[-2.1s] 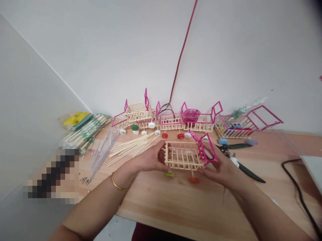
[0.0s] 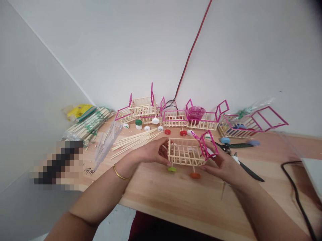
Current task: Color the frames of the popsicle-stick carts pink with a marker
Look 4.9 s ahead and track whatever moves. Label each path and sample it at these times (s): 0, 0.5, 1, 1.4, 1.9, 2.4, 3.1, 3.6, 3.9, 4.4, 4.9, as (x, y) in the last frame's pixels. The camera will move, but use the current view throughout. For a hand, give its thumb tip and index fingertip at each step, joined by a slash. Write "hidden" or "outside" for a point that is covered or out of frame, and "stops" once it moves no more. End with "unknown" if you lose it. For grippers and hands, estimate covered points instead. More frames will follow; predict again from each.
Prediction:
white marker with pink tip: hidden (203, 143) (207, 143) (217, 139) (221, 116) (201, 108) (191, 109) stops
white hot glue gun: (236, 159) (236, 159) (236, 159) (236, 159) (236, 159) (236, 159) (234, 173) (237, 176) (240, 176) (295, 167) (242, 160)
left hand: (172, 168)/(173, 149) (170, 171)/(172, 150) (170, 172)/(172, 150) (169, 174)/(172, 148) (169, 177)/(173, 147) (169, 175)/(172, 144) (173, 175)/(173, 142) (176, 171)/(175, 134) (174, 165)/(175, 136) stops

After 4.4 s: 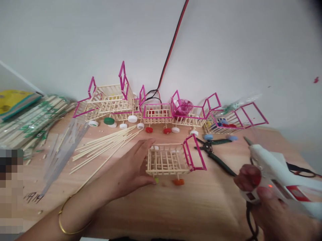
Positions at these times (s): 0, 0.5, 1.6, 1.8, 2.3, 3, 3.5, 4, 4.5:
wooden stick cart basket with pink handle: (170, 158) (170, 158) (161, 142) (156, 138) (152, 139) (151, 139) (153, 140) stops
white hot glue gun: (276, 174) (223, 164) (217, 175) (207, 174) (200, 173) (201, 174) (206, 181) (203, 183) (208, 186)
left hand: (155, 180)/(156, 140) (155, 180)/(156, 140) (145, 170)/(136, 126) (141, 164)/(130, 121) stops
right hand: (255, 184)/(240, 168) (219, 169)/(207, 165) (207, 183)/(206, 180) (199, 180)/(201, 180) (194, 178)/(199, 177) (196, 178)/(201, 182) (198, 185)/(203, 186) (194, 187)/(202, 189) (198, 189)/(207, 193)

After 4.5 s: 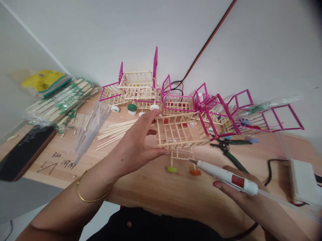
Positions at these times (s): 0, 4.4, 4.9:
wooden stick cart basket with pink handle: (184, 130) (191, 149) (191, 149)
white hot glue gun: (229, 178) hidden (248, 166)
left hand: (170, 152)/(167, 111) (178, 170)/(183, 130) (181, 171)/(172, 117)

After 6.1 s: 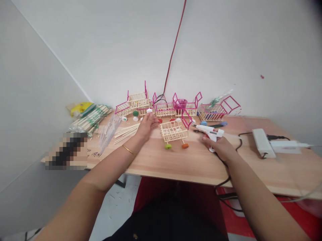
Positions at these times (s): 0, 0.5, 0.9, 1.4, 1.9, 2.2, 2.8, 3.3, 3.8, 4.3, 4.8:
left hand: (153, 113)/(153, 114) (161, 140)/(148, 114) (168, 153)/(160, 121) (170, 150)/(160, 119) (170, 145)/(160, 119) (170, 148)/(162, 120) (171, 151)/(160, 119) (172, 149)/(163, 120) (172, 147)/(165, 121) (171, 146)/(164, 122) (174, 151)/(164, 121)

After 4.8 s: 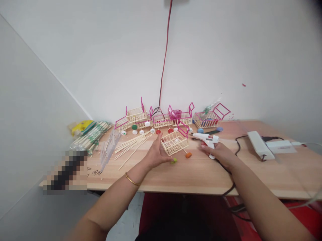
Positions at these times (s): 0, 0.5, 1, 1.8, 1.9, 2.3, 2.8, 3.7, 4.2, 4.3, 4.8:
wooden stick cart basket with pink handle: (175, 142) (175, 142) (174, 139) (170, 136) (170, 135) (170, 135) (168, 135) stops
stick wheel base with green, orange and white cap wheels: (177, 149) (177, 148) (176, 147) (171, 143) (171, 143) (171, 143) (167, 143) (165, 144) stops
white hot glue gun: (208, 139) (207, 139) (207, 138) (207, 139) (207, 139) (208, 139) (207, 139) (207, 137) (219, 141) (222, 141) (227, 145)
left hand: (175, 161)/(162, 132) (175, 163)/(160, 130) (171, 157)/(158, 130) (173, 158)/(177, 152) (176, 161)/(182, 151) (182, 161)/(183, 158) (170, 162)/(169, 161) (152, 140)/(153, 142) stops

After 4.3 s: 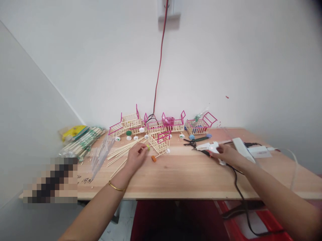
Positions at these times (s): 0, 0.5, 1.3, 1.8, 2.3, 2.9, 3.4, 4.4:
left hand: (147, 148)/(148, 149) (147, 148)/(148, 149) (147, 147)/(148, 149) (148, 148)/(149, 149) (155, 157)/(154, 153) (152, 159)/(153, 156) (153, 160)/(153, 157) (151, 151)/(151, 139)
right hand: (209, 153)/(213, 151) (217, 152)/(217, 149) (209, 148)/(208, 150) (207, 144)/(208, 147) (178, 138)/(184, 147) (172, 141)/(176, 151) (175, 139)/(176, 146) (179, 137)/(183, 149)

